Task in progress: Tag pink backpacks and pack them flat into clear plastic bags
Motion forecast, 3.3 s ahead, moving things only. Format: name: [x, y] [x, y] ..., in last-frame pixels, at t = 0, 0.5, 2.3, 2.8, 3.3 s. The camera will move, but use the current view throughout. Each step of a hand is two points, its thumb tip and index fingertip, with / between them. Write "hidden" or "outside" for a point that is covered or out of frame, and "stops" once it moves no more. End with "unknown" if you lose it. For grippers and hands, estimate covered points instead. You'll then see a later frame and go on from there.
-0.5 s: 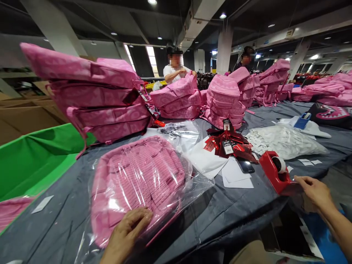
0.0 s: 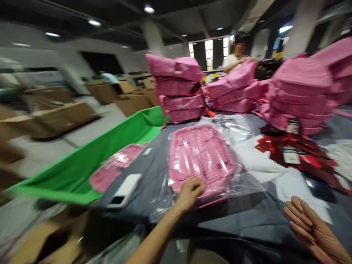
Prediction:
strip of clear tape: [289, 201] [210, 175] hidden hidden hidden
left hand: [206, 186]/[202, 196] [203, 186]/[202, 192] [180, 193]/[179, 196] stops
right hand: [293, 198]/[299, 213] [216, 177]/[218, 176] unknown

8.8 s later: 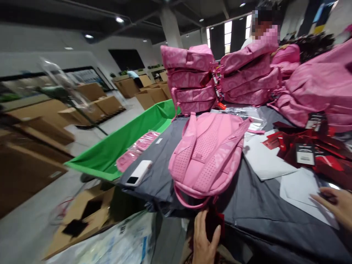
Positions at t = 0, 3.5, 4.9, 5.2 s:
red hang tag: [216, 224] [221, 238] [232, 224] [233, 224]
white tissue paper sheet: hidden [256, 219] [230, 203] [239, 220]
left hand: [213, 225]/[209, 210] [225, 228]/[228, 224] [219, 202]/[213, 200] [219, 206]/[215, 201]

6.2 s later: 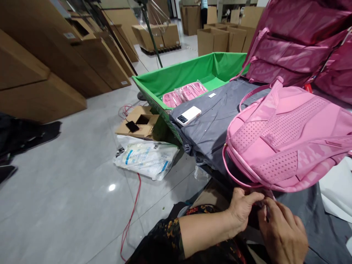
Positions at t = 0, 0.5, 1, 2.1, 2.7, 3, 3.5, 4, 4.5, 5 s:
red hang tag: hidden hidden hidden [264, 223] [253, 216] [255, 216] [271, 228] [268, 225] [262, 225] [259, 223]
white tissue paper sheet: [263, 209] [267, 210] hidden [275, 226] [262, 223] [264, 224] [280, 235] [273, 230] [269, 222] [265, 226]
strip of clear tape: hidden hidden hidden hidden hidden outside [325, 243] [276, 199] hidden hidden
left hand: [265, 194]/[263, 195] [262, 194]/[254, 189] [274, 196]/[272, 209] [278, 203]/[271, 196] [259, 196]/[260, 194] [262, 197]/[261, 195] [286, 207]/[277, 208] [285, 208]/[277, 195] [274, 198]/[268, 195] [278, 197]/[271, 191]
right hand: [264, 205]/[262, 199] [268, 193]/[275, 194] [267, 204]/[263, 196] [315, 234]/[310, 228] unknown

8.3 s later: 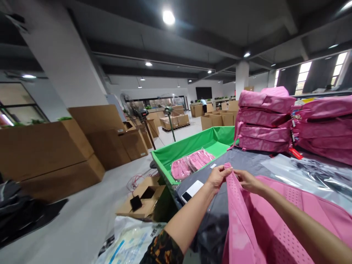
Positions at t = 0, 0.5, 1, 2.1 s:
pink backpack: [286, 227] [307, 245] [304, 246] [312, 259]
left hand: [233, 164]/[230, 170] [260, 154]/[257, 160] [292, 193]/[294, 182] outside
right hand: [230, 180]/[227, 173] [272, 201]/[267, 202] outside outside

